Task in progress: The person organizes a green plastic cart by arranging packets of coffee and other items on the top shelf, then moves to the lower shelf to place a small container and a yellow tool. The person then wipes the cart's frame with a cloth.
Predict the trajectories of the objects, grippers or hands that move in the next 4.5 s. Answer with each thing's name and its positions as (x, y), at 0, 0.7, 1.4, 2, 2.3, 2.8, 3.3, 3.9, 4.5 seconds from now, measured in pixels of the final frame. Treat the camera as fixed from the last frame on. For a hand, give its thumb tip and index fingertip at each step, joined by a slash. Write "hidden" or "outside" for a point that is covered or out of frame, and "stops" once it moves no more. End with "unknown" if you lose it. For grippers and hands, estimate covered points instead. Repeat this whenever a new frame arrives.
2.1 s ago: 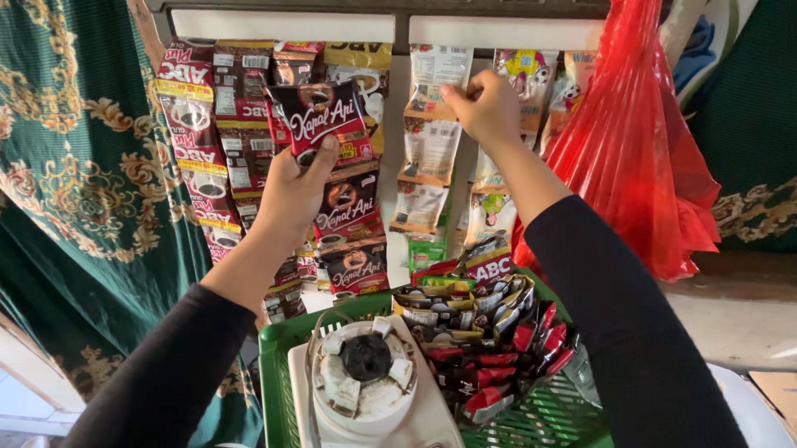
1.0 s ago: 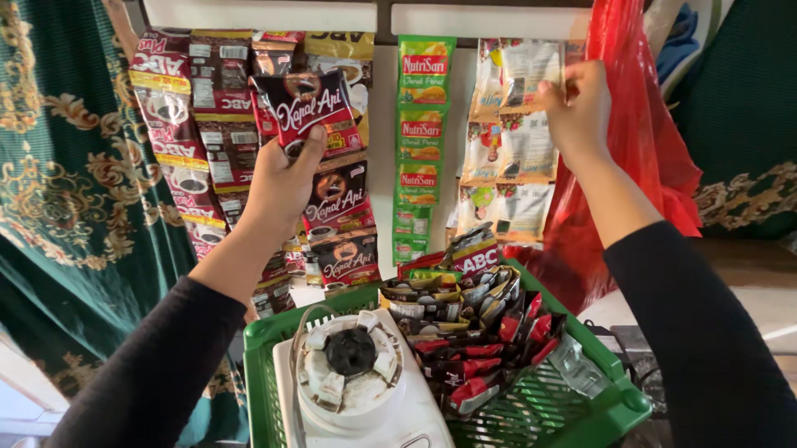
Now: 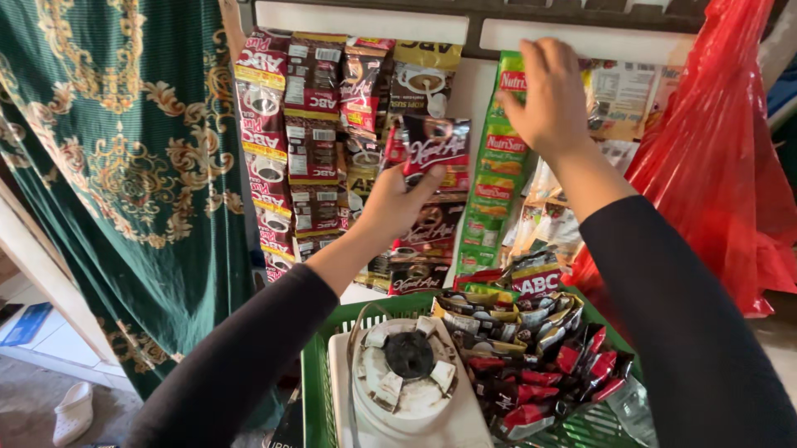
red and black Kapal Api coffee sachet strip: (427, 205) (416, 215) (451, 217) (577, 155) (588, 148) (600, 138) (540, 147) (545, 159) (547, 151)
green NutriSari sachet strip: (498, 168) (480, 151) (477, 159) (477, 159) (494, 172) (494, 145) (486, 168) (495, 173) (494, 176)
left hand: (439, 171)/(433, 182) (424, 191)/(425, 202) (462, 200)/(468, 189) (493, 178)/(488, 138) (504, 118)/(494, 72) (496, 67)/(506, 38) (491, 102)/(492, 64) (544, 74)/(528, 46) (546, 76)/(553, 44)
right hand: (502, 96)/(523, 46) (506, 81)/(538, 36) (502, 130)/(479, 143) (650, 87)/(648, 90) (657, 75)/(653, 74) (670, 38)/(655, 34) (588, 48)/(628, 26) (562, 88)/(585, 62) (584, 17)/(601, 43)

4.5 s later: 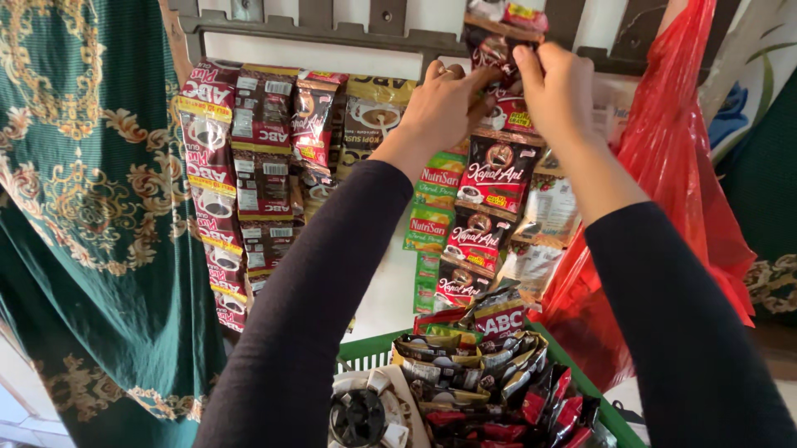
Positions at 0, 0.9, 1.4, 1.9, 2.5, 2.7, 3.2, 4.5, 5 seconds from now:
red and black Kapal Api coffee sachet strip: (494, 172) (485, 195) (481, 195) (473, 188) (499, 191) (482, 194) (467, 207) stops
green NutriSari sachet strip: (436, 197) (433, 201) (429, 201) (424, 195) (430, 196) (424, 197) (411, 197) stops
left hand: (488, 101)/(492, 72) (478, 91)/(471, 75) (474, 89)/(458, 98) (477, 83)/(465, 93) (488, 84)/(457, 91) (478, 89)/(452, 93) (459, 105)/(444, 97) (196, 446)/(254, 391) (153, 417)/(221, 396)
right hand: (516, 47)/(535, 71) (483, 92)/(503, 98) (488, 67)/(519, 124) (508, 107)/(536, 91) (508, 93)/(520, 90) (492, 110)/(514, 103) (468, 179)/(480, 152) (513, 227)/(517, 193) (493, 205)/(502, 193)

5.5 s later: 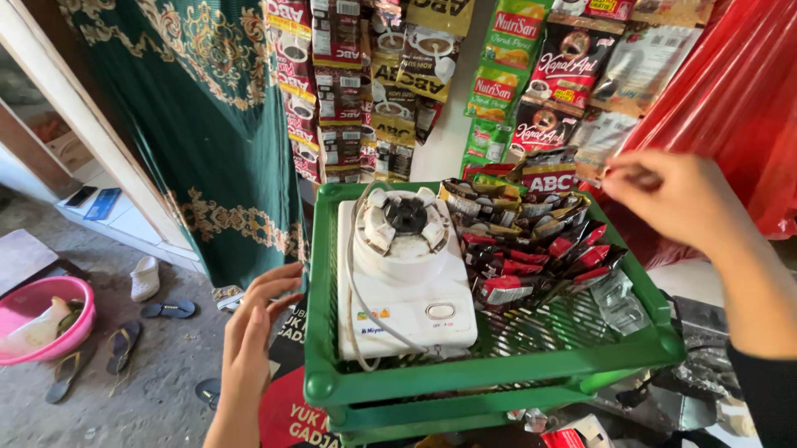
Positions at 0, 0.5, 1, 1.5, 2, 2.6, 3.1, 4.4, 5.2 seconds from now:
gold ABC coffee sachet strip: (433, 22) (433, 22) (462, 11) outside (440, 16) stops
single green NutriSari sachet: (493, 183) (493, 183) (493, 183) (493, 183) (493, 183) (493, 183) (493, 183) (493, 183) (477, 160)
left hand: (258, 303)/(296, 286) (353, 143)/(356, 127) (444, 66)/(425, 61) (424, 57)/(411, 45) (386, 0)/(373, 8) (394, 3)/(386, 3) (332, 97)/(335, 95) (373, 356)/(392, 327) (386, 357)/(394, 329)
right hand: (609, 187)/(611, 163) (594, 246)/(592, 201) (603, 251)/(597, 212) (607, 259)/(606, 222) (646, 299)/(644, 259) (658, 308)/(656, 270) (745, 381)/(741, 347) (574, 197)/(577, 183) (493, 153)/(489, 154)

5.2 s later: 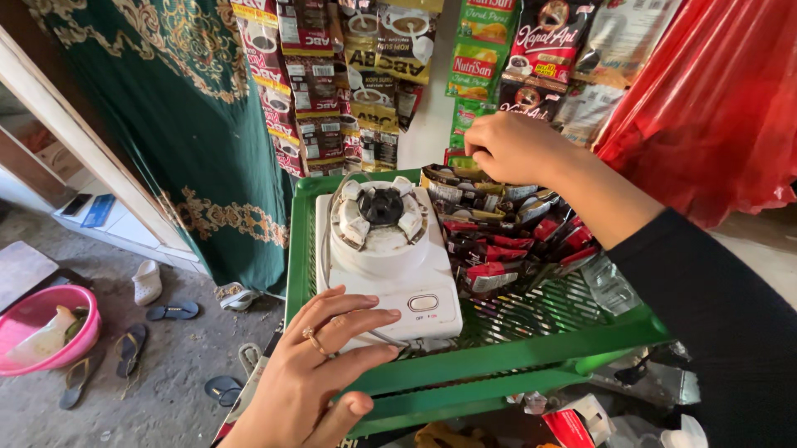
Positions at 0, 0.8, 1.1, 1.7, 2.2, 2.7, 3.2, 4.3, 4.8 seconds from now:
single green NutriSari sachet: (466, 162) (471, 148) (457, 123) (542, 231) (507, 339) (521, 339) (561, 324) (559, 342) (501, 316)
single red sachet: (458, 154) hidden hidden (501, 254) (480, 336) (480, 339) (496, 355) (492, 330) (485, 287)
left hand: (376, 392)/(385, 354) (371, 400)/(385, 362) (369, 399)/(385, 363) (324, 393)/(371, 353) (341, 405)/(379, 379) (368, 420)/(401, 393) (376, 420)/(403, 398) (388, 420)/(405, 403) (385, 421)/(404, 407)
right hand: (481, 153)/(478, 153) (465, 134)/(461, 117) (469, 101)/(478, 86) (576, 202)/(563, 177) (522, 327)/(500, 304) (530, 343)/(528, 300) (584, 310)/(583, 289) (544, 353)/(530, 335) (523, 300)/(522, 283)

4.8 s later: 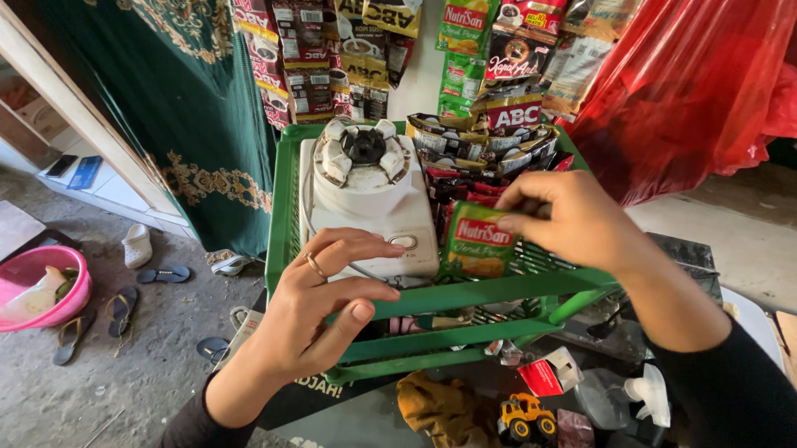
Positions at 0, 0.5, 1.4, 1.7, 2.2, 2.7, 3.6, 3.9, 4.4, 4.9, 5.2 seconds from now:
black plastic bag: hidden hidden hidden hidden hidden hidden hidden (381, 334) (402, 409) outside outside
left hand: (371, 300)/(388, 295) (364, 304)/(384, 286) (320, 354)/(297, 332) (315, 377)/(290, 351) (349, 391)/(308, 376) (444, 446)/(432, 421) (388, 292)/(385, 288) (372, 324)/(369, 324) (382, 440)/(394, 440) outside outside
right hand: (500, 227)/(500, 213) (505, 245)/(513, 215) (627, 298)/(611, 290) (679, 373)/(666, 374) (639, 418)/(641, 409) outside/(479, 428) outside/(458, 447) outside outside/(465, 445) outside/(520, 446) outside

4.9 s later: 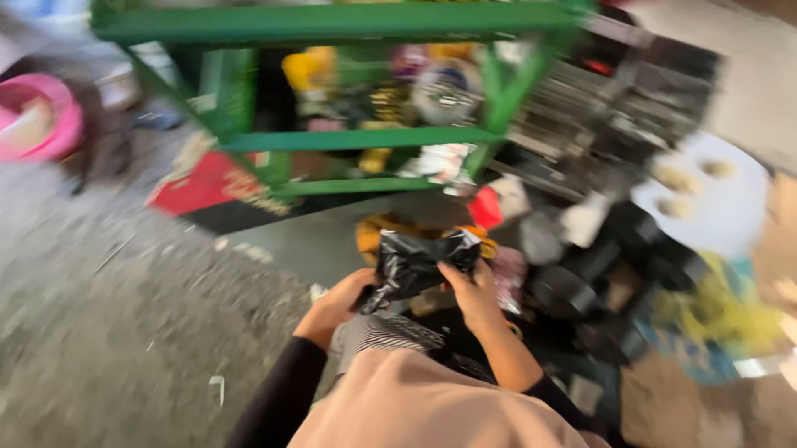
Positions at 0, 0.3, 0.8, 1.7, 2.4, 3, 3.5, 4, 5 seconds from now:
black plastic bag: (421, 264) (565, 311) (726, 391) (695, 309) (695, 309) (695, 309) (695, 309) (695, 309) hidden
small round dark container: hidden hidden hidden hidden hidden (342, 150) (329, 208) (332, 260) (330, 241)
mustard brown cloth: (386, 234) (386, 234) (386, 234) (386, 234) (386, 234) (386, 234) (386, 234) (413, 220) (331, 208)
left hand: (380, 278)/(390, 283) (414, 274)/(430, 275) (479, 286)/(492, 287) (315, 136)/(323, 137) (315, 115)/(323, 107) (322, 126)/(317, 123) (313, 222)/(293, 203) (318, 275)/(296, 249) (272, 221)/(226, 184)
right hand: (442, 266)/(442, 256) (601, 323)/(610, 317) (751, 418)/(766, 420) (623, 274)/(644, 258) (603, 284)/(614, 271) (580, 277)/(587, 262) (407, 281)/(401, 253) (409, 237)/(413, 222) (305, 132)/(314, 119)

